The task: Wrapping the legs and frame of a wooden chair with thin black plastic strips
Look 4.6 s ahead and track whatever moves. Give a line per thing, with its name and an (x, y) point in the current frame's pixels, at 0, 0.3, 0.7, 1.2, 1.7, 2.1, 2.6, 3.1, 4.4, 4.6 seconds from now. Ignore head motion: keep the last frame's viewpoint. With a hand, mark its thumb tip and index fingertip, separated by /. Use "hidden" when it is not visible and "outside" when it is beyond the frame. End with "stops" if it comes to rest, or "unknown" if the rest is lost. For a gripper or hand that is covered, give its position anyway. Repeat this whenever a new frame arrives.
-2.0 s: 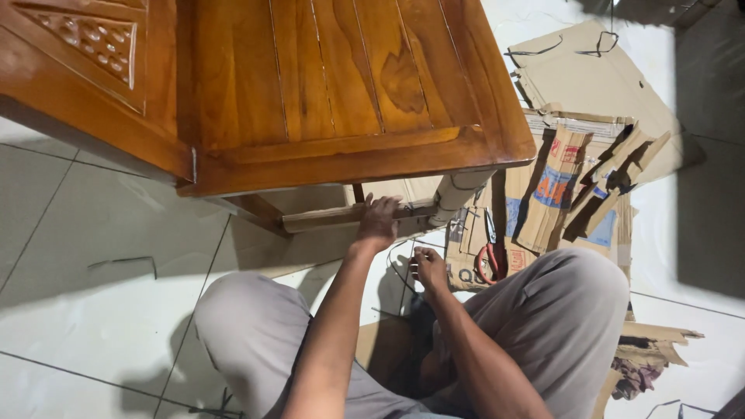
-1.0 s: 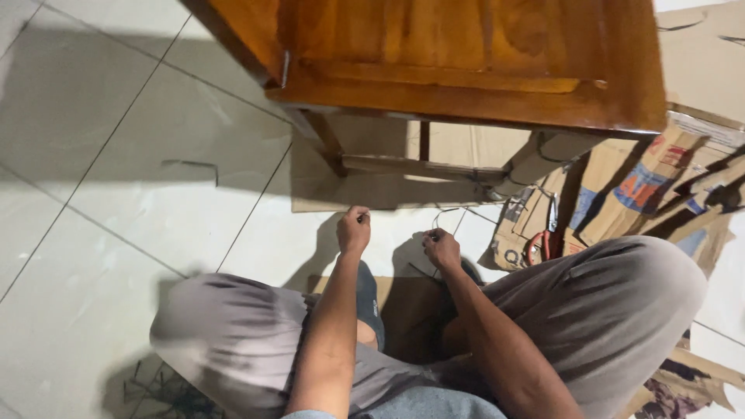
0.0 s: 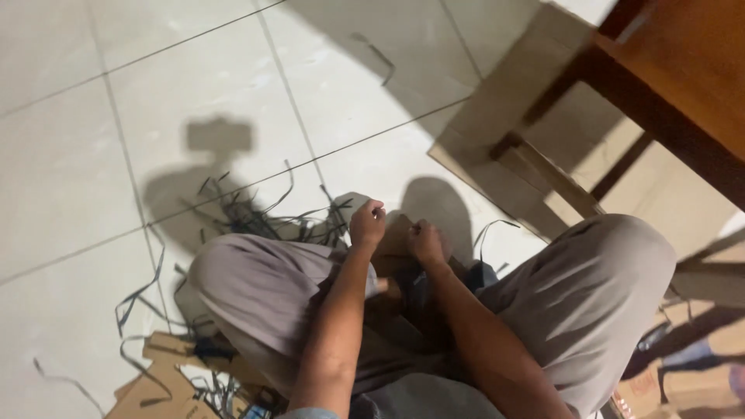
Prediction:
bunch of black plastic strips: (258, 215) (258, 215) (258, 215) (258, 215) (258, 215) (258, 215) (258, 215) (258, 215) (268, 220) (275, 218)
thin black plastic strip: hidden hidden hidden hidden (333, 213) (333, 220) (335, 217) (371, 228) (397, 207) (400, 206)
left hand: (380, 210)/(381, 207) (343, 226)/(343, 226) (328, 242)/(320, 240) (332, 234)/(319, 241) (334, 204)/(334, 199) (346, 231)/(345, 237) (345, 221)/(338, 230) (355, 212)/(358, 196) (300, 227)/(277, 231) (285, 220)/(276, 222)
right hand: (412, 232)/(417, 233) (396, 229)/(399, 227) (387, 230)/(389, 228) (379, 235)/(381, 231) (370, 225)/(368, 219) (374, 243)/(367, 238) (381, 242)/(373, 237) (382, 233)/(375, 228) (395, 236)/(401, 238) (398, 235)/(403, 235)

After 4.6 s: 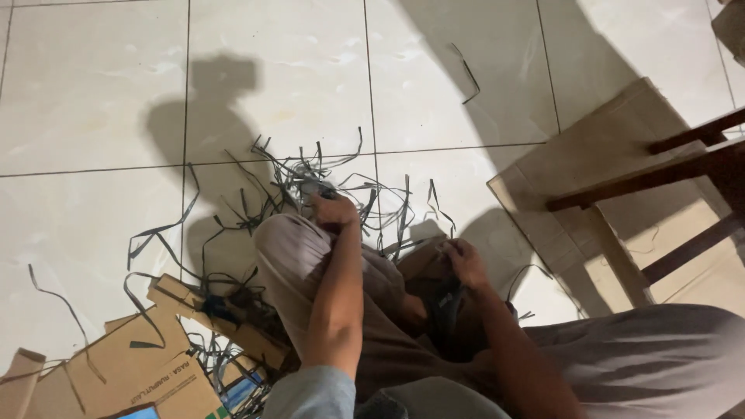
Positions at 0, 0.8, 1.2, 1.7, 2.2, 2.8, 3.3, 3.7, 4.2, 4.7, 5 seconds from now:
bunch of black plastic strips: (317, 189) (461, 206) (434, 177) (423, 185) stops
thin black plastic strip: (442, 216) (522, 225) (549, 267) (560, 283) (572, 292) (584, 299) (519, 222) (514, 213) stops
thin black plastic strip: hidden hidden hidden hidden hidden hidden hidden (470, 214) (485, 221) (494, 222) (489, 244)
left hand: (327, 194)/(318, 193) (481, 194)/(485, 185) (471, 205)/(459, 187) (582, 278)/(580, 274) (623, 268)/(617, 263) (606, 291)/(597, 296) (519, 222)/(519, 219) (431, 194)/(430, 192) (426, 206)/(423, 205) (455, 225)/(457, 208) (501, 228)/(501, 232)
right hand: (440, 245)/(442, 246) (526, 243)/(516, 237) (561, 259)/(559, 257) (567, 281)/(565, 279) (561, 316)/(557, 314) (584, 329)/(598, 316) (505, 279)/(507, 271) (450, 264)/(454, 257) (495, 248)/(495, 246) (510, 251)/(511, 242) (500, 254)/(490, 251)

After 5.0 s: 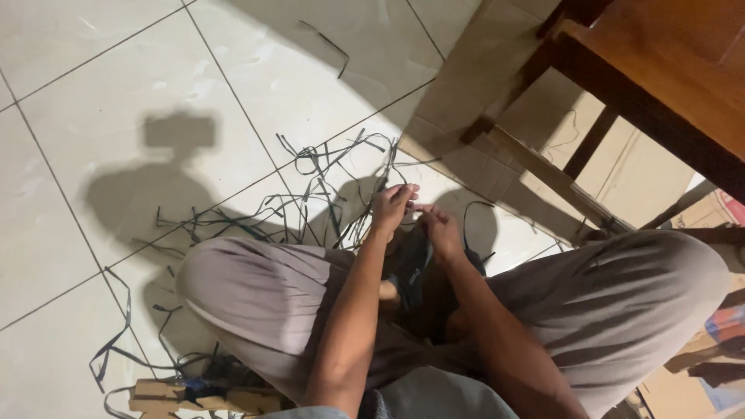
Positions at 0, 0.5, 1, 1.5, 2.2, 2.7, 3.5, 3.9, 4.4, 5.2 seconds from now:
bunch of black plastic strips: (338, 163) (338, 163) (338, 163) (338, 163) (338, 163) (338, 163) (354, 186) (346, 176) (344, 173) (333, 169)
thin black plastic strip: (410, 205) (457, 204) (494, 223) (540, 231) (541, 236) (548, 239) (494, 212) stops
thin black plastic strip: hidden hidden hidden hidden hidden hidden hidden hidden (381, 192) (369, 175)
left hand: (413, 186)/(417, 188) (452, 176)/(452, 176) (484, 198)/(485, 201) (530, 177)/(531, 152) (511, 225)/(508, 221) (468, 224)/(473, 226) (353, 171)/(353, 161) (331, 176)/(326, 168) (332, 183)/(317, 173) (361, 178)/(357, 176)
right hand: (423, 210)/(414, 211) (478, 231)/(477, 221) (501, 222)/(497, 228) (532, 239)/(523, 242) (516, 244)/(507, 250) (549, 254)/(538, 256) (497, 236)/(494, 227) (467, 217)/(463, 211) (443, 229)/(437, 239) (422, 205)/(422, 208)

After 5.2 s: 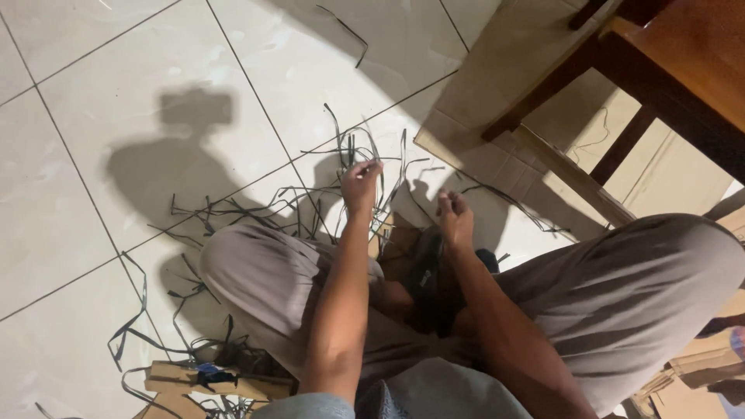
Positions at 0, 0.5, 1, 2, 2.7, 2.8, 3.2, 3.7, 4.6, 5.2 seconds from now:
thin black plastic strip: (390, 163) (404, 166) (481, 178) (526, 236) (545, 201) (552, 197) (555, 192) (558, 171) (568, 168) (567, 168)
left hand: (381, 165)/(377, 164) (391, 139)/(390, 140) (484, 165)/(481, 158) (558, 188)/(563, 166) (535, 187)/(571, 163) (539, 186)/(578, 162) (552, 170)/(572, 149) (557, 167)/(560, 167) (562, 171)/(560, 168) (567, 173)/(566, 169)
right hand: (442, 194)/(441, 197) (430, 187)/(428, 179) (484, 188)/(483, 195) (542, 249)/(539, 244) (567, 188)/(560, 195) (582, 180)/(568, 186) (571, 170)/(563, 180) (563, 173)/(559, 186) (572, 174)/(568, 176) (577, 159)/(570, 159)

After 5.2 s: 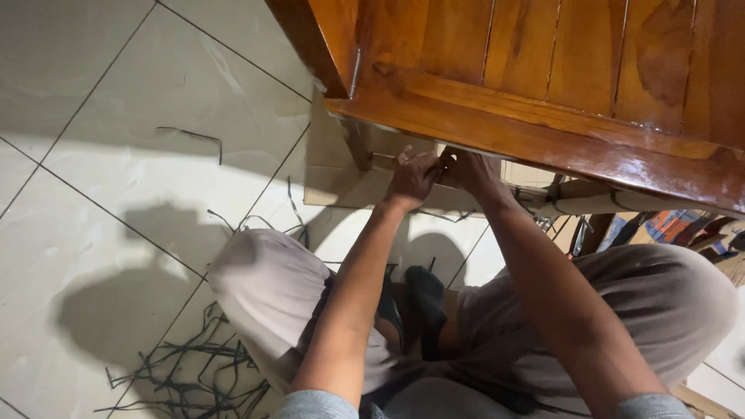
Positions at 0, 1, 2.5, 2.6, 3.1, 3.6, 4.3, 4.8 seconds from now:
thin black plastic strip: (442, 165) (436, 184) (436, 187) (435, 188) (433, 185) (439, 188) (426, 194) (427, 186)
right hand: (446, 154)/(442, 156) (433, 188)/(439, 183) (442, 204)/(432, 202) (439, 206)/(442, 196) (447, 194)/(442, 195) (429, 190)/(433, 200) (420, 210)/(417, 201) (427, 214)/(419, 208)

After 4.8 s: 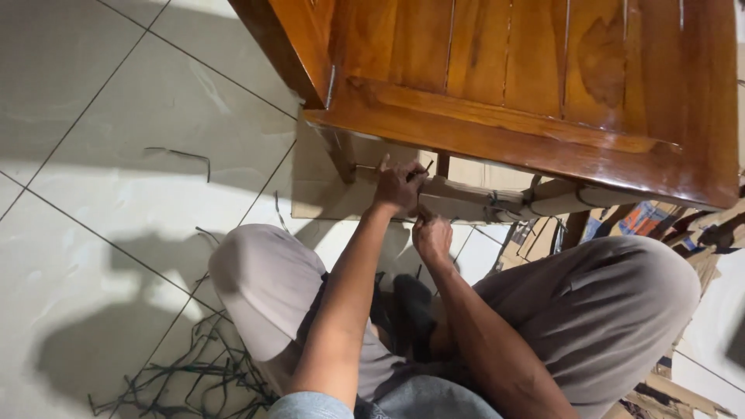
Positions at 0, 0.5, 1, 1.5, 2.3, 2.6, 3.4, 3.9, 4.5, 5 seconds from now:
left hand: (426, 177)/(425, 174) (429, 180)/(426, 179) (417, 191)/(416, 194) (417, 196)/(418, 196) (414, 201)/(419, 195) (410, 207)/(416, 202) (421, 179)/(416, 178) (416, 182)/(418, 184) (415, 183)/(417, 186) (414, 184)/(414, 180)
right hand: (420, 218)/(413, 213) (421, 218)/(415, 211) (415, 216)/(414, 217) (415, 218)/(413, 214) (418, 189)/(423, 183) (421, 191)/(422, 187) (420, 189)/(418, 182) (421, 182)/(421, 182) (419, 185)/(425, 182) (419, 187)/(420, 187)

